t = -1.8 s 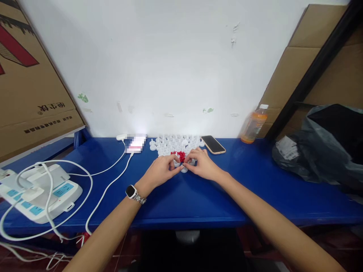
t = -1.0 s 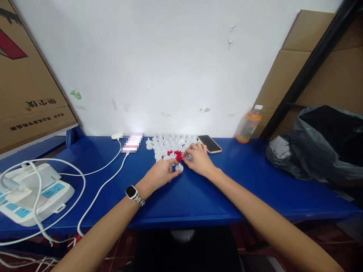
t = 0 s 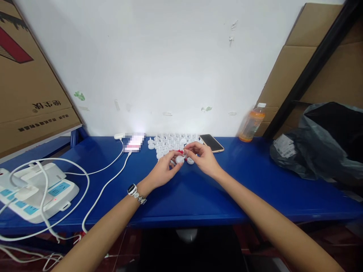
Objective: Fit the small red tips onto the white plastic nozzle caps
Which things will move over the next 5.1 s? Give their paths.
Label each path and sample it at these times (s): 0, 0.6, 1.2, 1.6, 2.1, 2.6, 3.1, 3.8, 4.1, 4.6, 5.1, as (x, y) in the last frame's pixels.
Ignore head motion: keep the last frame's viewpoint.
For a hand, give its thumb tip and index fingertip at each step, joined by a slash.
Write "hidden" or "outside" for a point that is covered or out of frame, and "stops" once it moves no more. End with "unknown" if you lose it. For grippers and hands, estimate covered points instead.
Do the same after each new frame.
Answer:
white plastic nozzle cap: (180, 159) (177, 155) (175, 154) (177, 155) (179, 152) (170, 135) (167, 136) stops
small red tip: (184, 151) (183, 152) (181, 150) hidden hidden hidden hidden (169, 129) (169, 129) stops
white plastic nozzle cap: hidden hidden hidden hidden hidden hidden hidden hidden hidden (163, 153) (171, 155)
left hand: (184, 162)/(184, 156) (181, 157)/(181, 151) (178, 156)/(179, 150) (181, 157)/(182, 150) (176, 155)/(175, 152) (165, 150)/(166, 152) (168, 152)/(168, 154) (168, 153)/(168, 155) (167, 152)/(168, 154) (170, 155)/(169, 152) (174, 157)/(173, 154)
right hand: (185, 151)/(185, 150) (184, 151)/(186, 151) (185, 149)/(184, 156) (182, 151)/(186, 154) (182, 149)/(186, 150) (171, 129)/(170, 129) (169, 132)/(167, 133) (169, 133)/(168, 134) (169, 132)/(168, 131) (173, 157)/(174, 159) (181, 156)/(181, 157)

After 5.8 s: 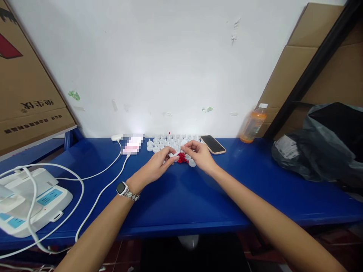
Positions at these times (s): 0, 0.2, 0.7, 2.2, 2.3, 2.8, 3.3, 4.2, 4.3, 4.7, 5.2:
white plastic nozzle cap: (174, 156) (175, 154) (173, 153) (165, 138) stops
small red tip: (181, 149) (180, 150) (178, 150) (165, 132) (165, 131) (165, 131) (164, 131) (165, 133) stops
small red tip: hidden hidden hidden hidden hidden hidden hidden hidden hidden (181, 162) (181, 152)
left hand: (179, 157)/(177, 156) (179, 155)/(178, 154) (174, 151)/(175, 154) (166, 134)/(168, 133) (167, 135)/(168, 133) (169, 133)/(169, 133) (169, 134)/(168, 134) (172, 134)/(171, 135) (172, 135)/(172, 135) (176, 148)/(177, 149) (173, 146)/(176, 154)
right hand: (181, 148)/(184, 150) (180, 147)/(184, 152) (179, 148)/(182, 157) (178, 148)/(186, 159) (178, 148)/(187, 159) (178, 149)/(185, 160) (177, 150)/(184, 161) (185, 146)/(189, 156) (184, 152)/(188, 158) (182, 164)/(182, 164) (180, 153)/(181, 154)

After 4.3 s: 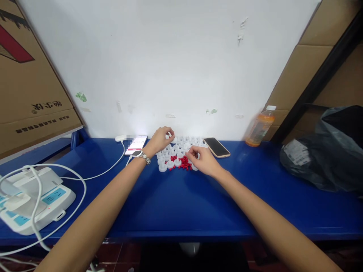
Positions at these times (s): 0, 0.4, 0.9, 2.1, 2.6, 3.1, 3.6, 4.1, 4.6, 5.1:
white plastic nozzle cap: hidden (175, 153) (178, 155) (176, 155) (170, 138) (171, 143) (173, 143) hidden hidden hidden
small red tip: hidden (183, 165) (183, 155) (178, 154) (174, 135) (172, 137) (176, 138) hidden hidden hidden
white plastic nozzle cap: hidden hidden hidden hidden hidden hidden hidden (171, 155) (172, 154) (179, 153)
small red tip: hidden hidden hidden hidden hidden hidden hidden (181, 163) (181, 158) (183, 150)
left hand: (175, 137)/(175, 137) (178, 151)/(179, 152) (175, 149)/(178, 156) (175, 148)/(179, 154) (161, 148)/(161, 151) (164, 152)/(163, 155) (169, 152)/(168, 148) (176, 157)/(176, 153) (176, 156)/(176, 152) (179, 153)/(181, 154)
right hand: (186, 154)/(190, 161) (184, 167)/(184, 167) (182, 156)/(183, 157) (177, 152)/(185, 156) (175, 136)/(176, 137) (172, 139)/(173, 139) (177, 141)/(176, 141) (180, 165)/(181, 164) (181, 159)/(183, 160) (183, 149)/(183, 150)

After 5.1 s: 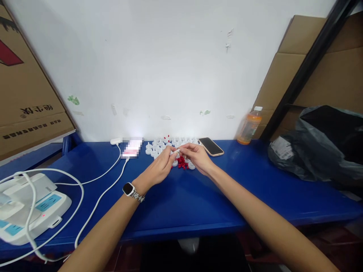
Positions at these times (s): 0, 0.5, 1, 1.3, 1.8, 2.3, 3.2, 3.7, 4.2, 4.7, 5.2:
white plastic nozzle cap: (176, 153) (174, 154) (172, 143) (172, 147) (172, 150) hidden hidden hidden hidden hidden hidden
small red tip: (180, 150) (178, 151) (175, 139) (173, 142) (173, 145) hidden hidden hidden hidden hidden hidden
small red tip: hidden hidden hidden hidden hidden hidden (183, 151) (182, 151) (179, 144) (173, 146) (176, 148)
left hand: (176, 153)/(177, 154) (179, 157)/(178, 155) (168, 148)/(166, 138) (165, 150)/(166, 151) (166, 152)/(167, 154) (176, 159)/(175, 151) (176, 159)/(176, 152) (180, 159)/(181, 151) (176, 155)/(175, 142) (167, 154)/(167, 156) (171, 156)/(170, 154)
right hand: (180, 149)/(180, 150) (178, 149)/(184, 152) (174, 141)/(180, 143) (174, 142)/(175, 144) (173, 148)/(174, 148) (176, 150)/(177, 151) (182, 150)/(184, 152) (182, 149)/(186, 153) (178, 143)/(184, 147) (173, 147)/(175, 148) (176, 149)/(178, 151)

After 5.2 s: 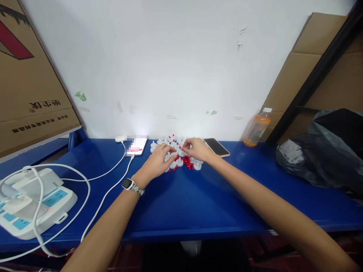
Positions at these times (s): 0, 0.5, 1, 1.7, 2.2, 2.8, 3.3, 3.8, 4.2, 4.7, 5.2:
white plastic nozzle cap: hidden (177, 154) (179, 155) (187, 154) (188, 151) (180, 153) (180, 153) hidden hidden hidden hidden
small red tip: hidden (188, 161) (188, 161) (193, 150) (191, 145) (182, 149) (180, 147) hidden hidden hidden hidden
left hand: (178, 155)/(177, 153) (181, 158)/(181, 151) (183, 159)/(183, 152) (188, 161)/(191, 148) (188, 158)/(189, 139) (176, 152)/(177, 152) (175, 152)/(176, 153) (180, 154)/(181, 153) (179, 154)/(179, 155) (180, 155)/(180, 156) (194, 167)/(193, 159)
right hand: (182, 149)/(184, 150) (188, 161)/(190, 162) (188, 164)/(190, 166) (194, 148)/(196, 153) (192, 146)/(196, 151) (185, 153)/(186, 155) (182, 150)/(182, 152) (187, 153)/(186, 150) (184, 149)/(185, 152) (188, 149)/(189, 151) (195, 160)/(195, 162)

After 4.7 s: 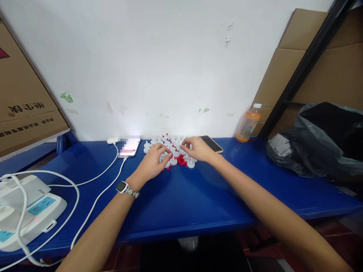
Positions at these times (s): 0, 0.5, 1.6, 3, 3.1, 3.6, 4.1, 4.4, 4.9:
white plastic nozzle cap: hidden (184, 162) (176, 153) (171, 155) hidden hidden hidden hidden hidden
white plastic nozzle cap: hidden hidden hidden (187, 158) (187, 158) (178, 154) (173, 153) (172, 156) (178, 157)
small red tip: hidden hidden hidden hidden hidden hidden (181, 162) (180, 155) (181, 149)
left hand: (172, 155)/(172, 155) (186, 166)/(185, 157) (175, 154)/(178, 158) (173, 150)/(174, 154) (174, 151)/(174, 155) (181, 159)/(180, 151) (174, 154)/(175, 155) (178, 160)/(175, 156) (183, 162)/(181, 159)
right hand: (181, 148)/(182, 150) (187, 159)/(188, 160) (181, 151)/(183, 152) (189, 158)/(190, 157) (187, 154)/(188, 153) (182, 149)/(182, 152) (181, 166)/(183, 165) (181, 156)/(182, 158) (180, 147)/(185, 150)

